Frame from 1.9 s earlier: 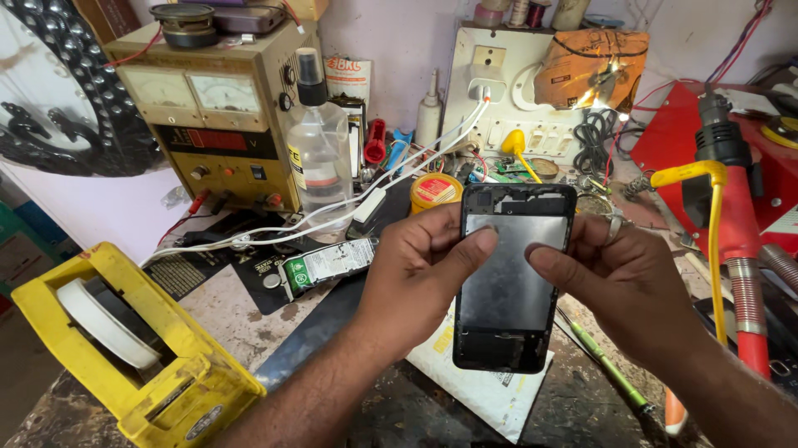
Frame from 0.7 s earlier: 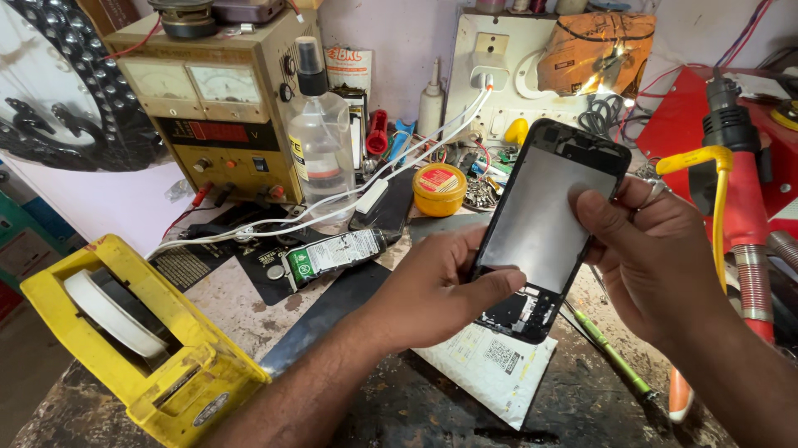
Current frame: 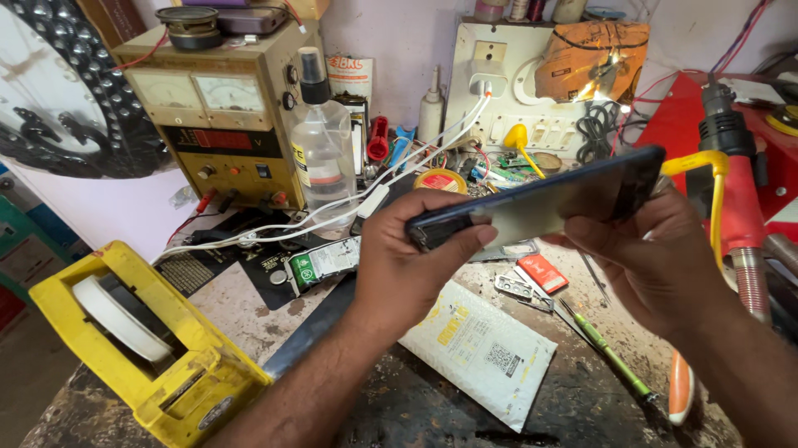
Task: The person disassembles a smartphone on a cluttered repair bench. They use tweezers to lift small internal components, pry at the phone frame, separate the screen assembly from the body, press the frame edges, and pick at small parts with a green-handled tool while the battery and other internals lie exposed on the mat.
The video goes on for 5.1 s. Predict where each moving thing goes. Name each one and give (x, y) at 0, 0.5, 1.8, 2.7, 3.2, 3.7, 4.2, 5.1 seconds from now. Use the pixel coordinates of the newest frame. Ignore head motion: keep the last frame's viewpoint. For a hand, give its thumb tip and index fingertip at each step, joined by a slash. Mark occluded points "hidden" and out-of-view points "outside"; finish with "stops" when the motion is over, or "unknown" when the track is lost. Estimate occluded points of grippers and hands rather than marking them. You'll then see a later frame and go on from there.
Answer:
black smartphone with open back: (539, 202) (535, 231) (522, 226) (517, 221) (529, 216) (525, 215) (505, 230) (498, 275)
left hand: (487, 234)/(478, 208) (484, 246)/(490, 224) (492, 266)/(458, 228) (481, 252)/(480, 214) (488, 269)/(484, 227) (481, 253)/(469, 184) (457, 208)/(461, 194) (400, 182)/(412, 169)
right hand: (570, 224)/(573, 192) (569, 254)/(592, 222) (583, 251)/(644, 202) (589, 225)/(603, 193) (606, 230)/(625, 200) (599, 220)/(615, 193) (519, 321)/(552, 223) (499, 342)/(521, 225)

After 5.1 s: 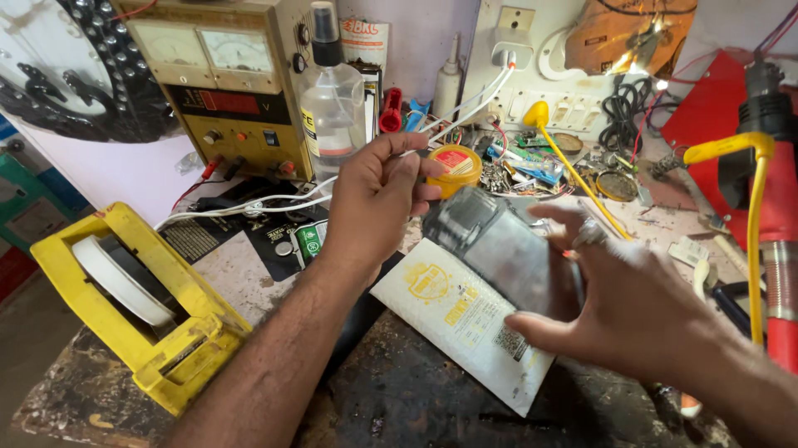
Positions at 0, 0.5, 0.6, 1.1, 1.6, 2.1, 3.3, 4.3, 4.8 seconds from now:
black smartphone with open back: (511, 255) (502, 268) (543, 224) (539, 252) (551, 231) (581, 191) (485, 324) (485, 331) (471, 321)
white padded envelope: (468, 320) (468, 320) (468, 320) (494, 349) (494, 348) (473, 372) stops
left hand: (416, 155)/(429, 142) (435, 194)/(442, 183) (440, 225)/(443, 196) (471, 290)/(465, 282) (481, 301)/(472, 295) (492, 257)/(520, 204) (448, 194)/(449, 187) (432, 378)/(454, 300) outside/(440, 285)
right hand: (509, 321)/(538, 205) (520, 330)/(544, 278) (554, 278)/(564, 227) (568, 298)/(551, 223) (575, 280)/(565, 205) (609, 239)/(596, 172) (512, 385)/(489, 290) (562, 398)/(537, 309) (499, 405)/(500, 262)

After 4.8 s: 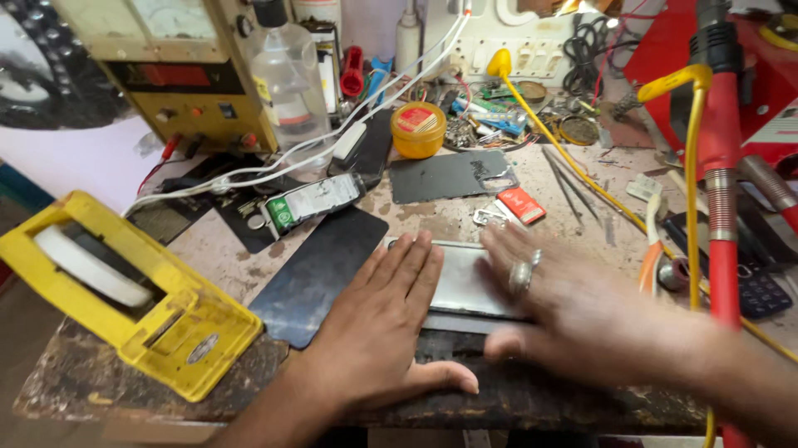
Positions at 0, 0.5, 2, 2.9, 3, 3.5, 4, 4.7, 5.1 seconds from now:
green precision screwdriver: (572, 281) (572, 281) (572, 281) (577, 139) (559, 123) (553, 93) (502, 96) (472, 107) (463, 121)
small camera lens cover: (489, 218) (489, 218) (541, 207) (548, 208) (548, 208) (548, 208) (548, 208) hidden hidden
left hand: (471, 386)/(426, 247) (455, 374)/(416, 244) (516, 273)/(496, 165) (560, 376)/(540, 275) (562, 371)/(541, 273) (547, 370)/(527, 274) (502, 359)/(482, 265) (412, 286)/(411, 185) (429, 218)/(422, 173)
right hand: (480, 338)/(476, 223) (466, 380)/(469, 255) (546, 190)/(561, 189) (576, 177)/(570, 163) (575, 160)/(553, 152) (531, 140)/(530, 127) (513, 146)/(541, 68) (488, 177)/(506, 111) (485, 185)/(500, 124)

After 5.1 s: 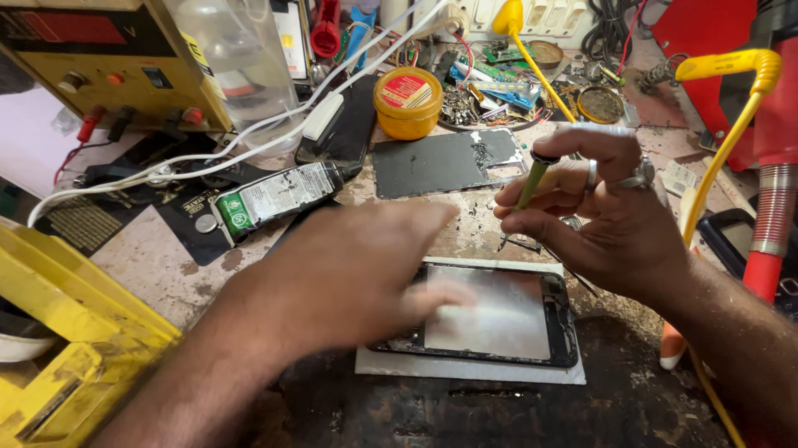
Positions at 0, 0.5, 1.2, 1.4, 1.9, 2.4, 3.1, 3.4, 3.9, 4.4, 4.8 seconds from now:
green precision screwdriver: (527, 190) (507, 196) (529, 212) (533, 220) (548, 224) (549, 224) (532, 225) (532, 222) (531, 225) (527, 230) (518, 218)
left hand: (453, 277)/(441, 209) (408, 263)/(417, 248) (386, 347)/(402, 340) (384, 367)/(412, 349) (373, 369)/(414, 337) (373, 370)/(426, 330) (413, 329)/(408, 291) (414, 330)/(404, 290) (415, 328)/(405, 283) (445, 199)/(453, 196) (461, 234)/(473, 209)
right hand: (520, 224)/(548, 151) (520, 224)/(550, 151) (524, 224)/(553, 153) (523, 233)/(545, 165) (526, 234)/(550, 163) (527, 235)/(554, 166) (520, 238)/(519, 216) (529, 227)/(553, 162) (527, 230)/(557, 159) (525, 235)/(553, 168) (525, 226)/(564, 154)

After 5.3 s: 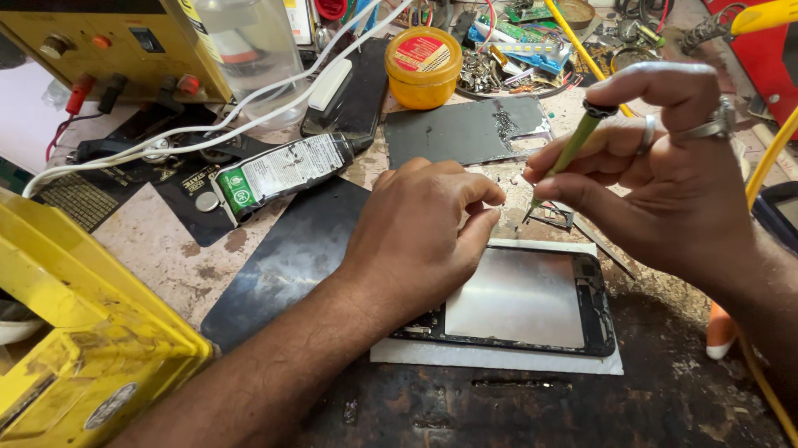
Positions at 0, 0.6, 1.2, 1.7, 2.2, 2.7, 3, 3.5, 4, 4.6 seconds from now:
green precision screwdriver: (564, 157) (598, 129) (684, 103) (702, 103) (728, 103) (752, 111) (731, 121) (745, 113) (757, 132) (749, 128)
left hand: (496, 217)/(496, 209) (526, 232)/(514, 230) (544, 162)/(528, 200) (533, 170)/(532, 206) (542, 177)/(540, 211) (540, 171)/(539, 213) (541, 176)/(545, 215) (568, 209)/(558, 238) (567, 214)/(562, 244) (561, 210)/(562, 238)
right hand: (553, 189)/(603, 106) (576, 154)/(641, 64) (659, 110)/(701, 52) (682, 127)/(777, 9) (703, 130)/(764, 30) (716, 136)/(696, 107) (694, 141)/(683, 112) (775, 118)/(733, 103) (777, 158)/(733, 115) (742, 160)/(716, 121)

